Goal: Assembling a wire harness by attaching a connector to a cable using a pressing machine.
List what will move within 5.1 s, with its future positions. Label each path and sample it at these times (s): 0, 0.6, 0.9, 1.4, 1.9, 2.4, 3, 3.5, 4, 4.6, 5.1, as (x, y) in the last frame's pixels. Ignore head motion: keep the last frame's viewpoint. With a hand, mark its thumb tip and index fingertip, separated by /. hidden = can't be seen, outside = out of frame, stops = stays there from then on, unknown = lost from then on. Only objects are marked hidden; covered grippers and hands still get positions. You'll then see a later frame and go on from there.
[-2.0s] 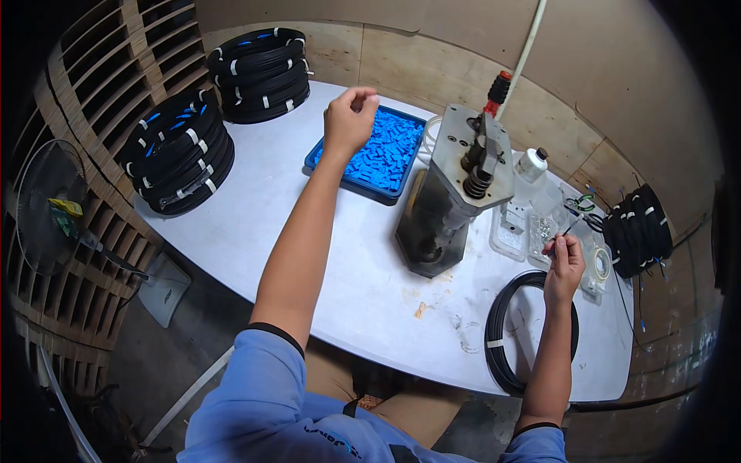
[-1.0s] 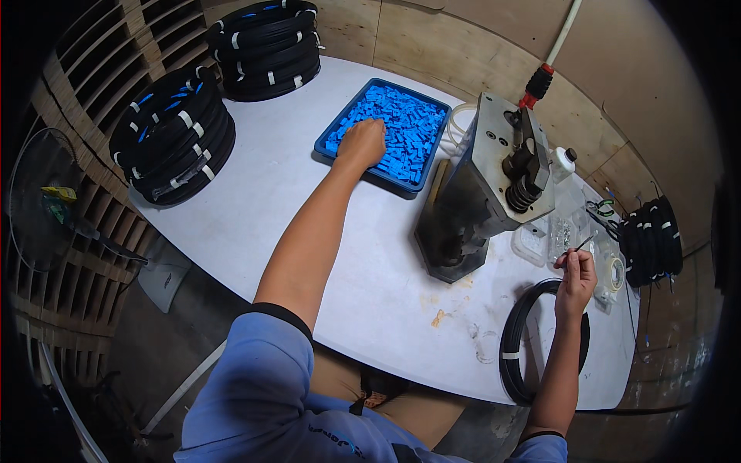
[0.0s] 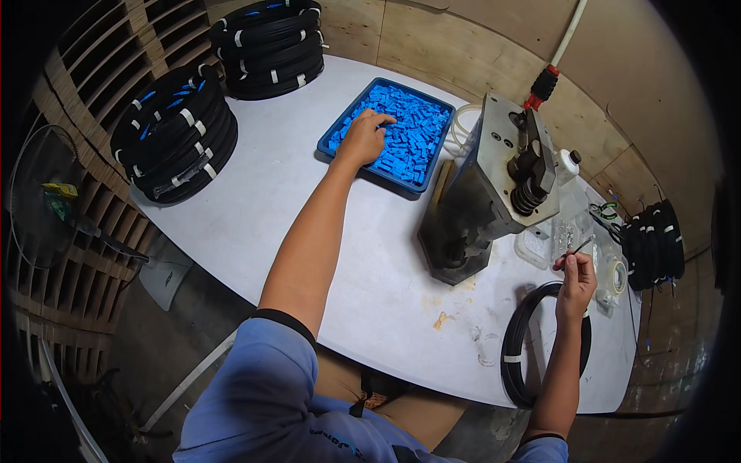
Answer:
small blue plastic connector: hidden hidden hidden hidden hidden (495, 56) (616, 225) (613, 230) (608, 229) stops
coiled black cable with white-tipped end: (577, 250) (576, 250) (576, 250) (577, 250) (587, 251) (597, 244) (609, 245) (609, 248) (608, 243) (601, 250) (600, 250)
left hand: (383, 132)/(390, 120) (392, 136)/(389, 121) (395, 128)/(389, 126) (389, 134)/(388, 122) (389, 128)/(388, 115) (502, 70)/(497, 43) (614, 224)/(620, 209) (612, 230)/(618, 216) (608, 230)/(612, 216) (605, 237)/(610, 225) (608, 239)/(611, 224)
right hand: (571, 257)/(568, 257) (570, 257)/(567, 258) (571, 258)/(568, 258) (570, 257)/(568, 257) (578, 257)/(576, 254) (591, 251)/(585, 251) (606, 253)/(599, 254) (605, 253)/(597, 255) (604, 247)/(597, 251) (596, 257)/(589, 261) (596, 257)/(589, 263)

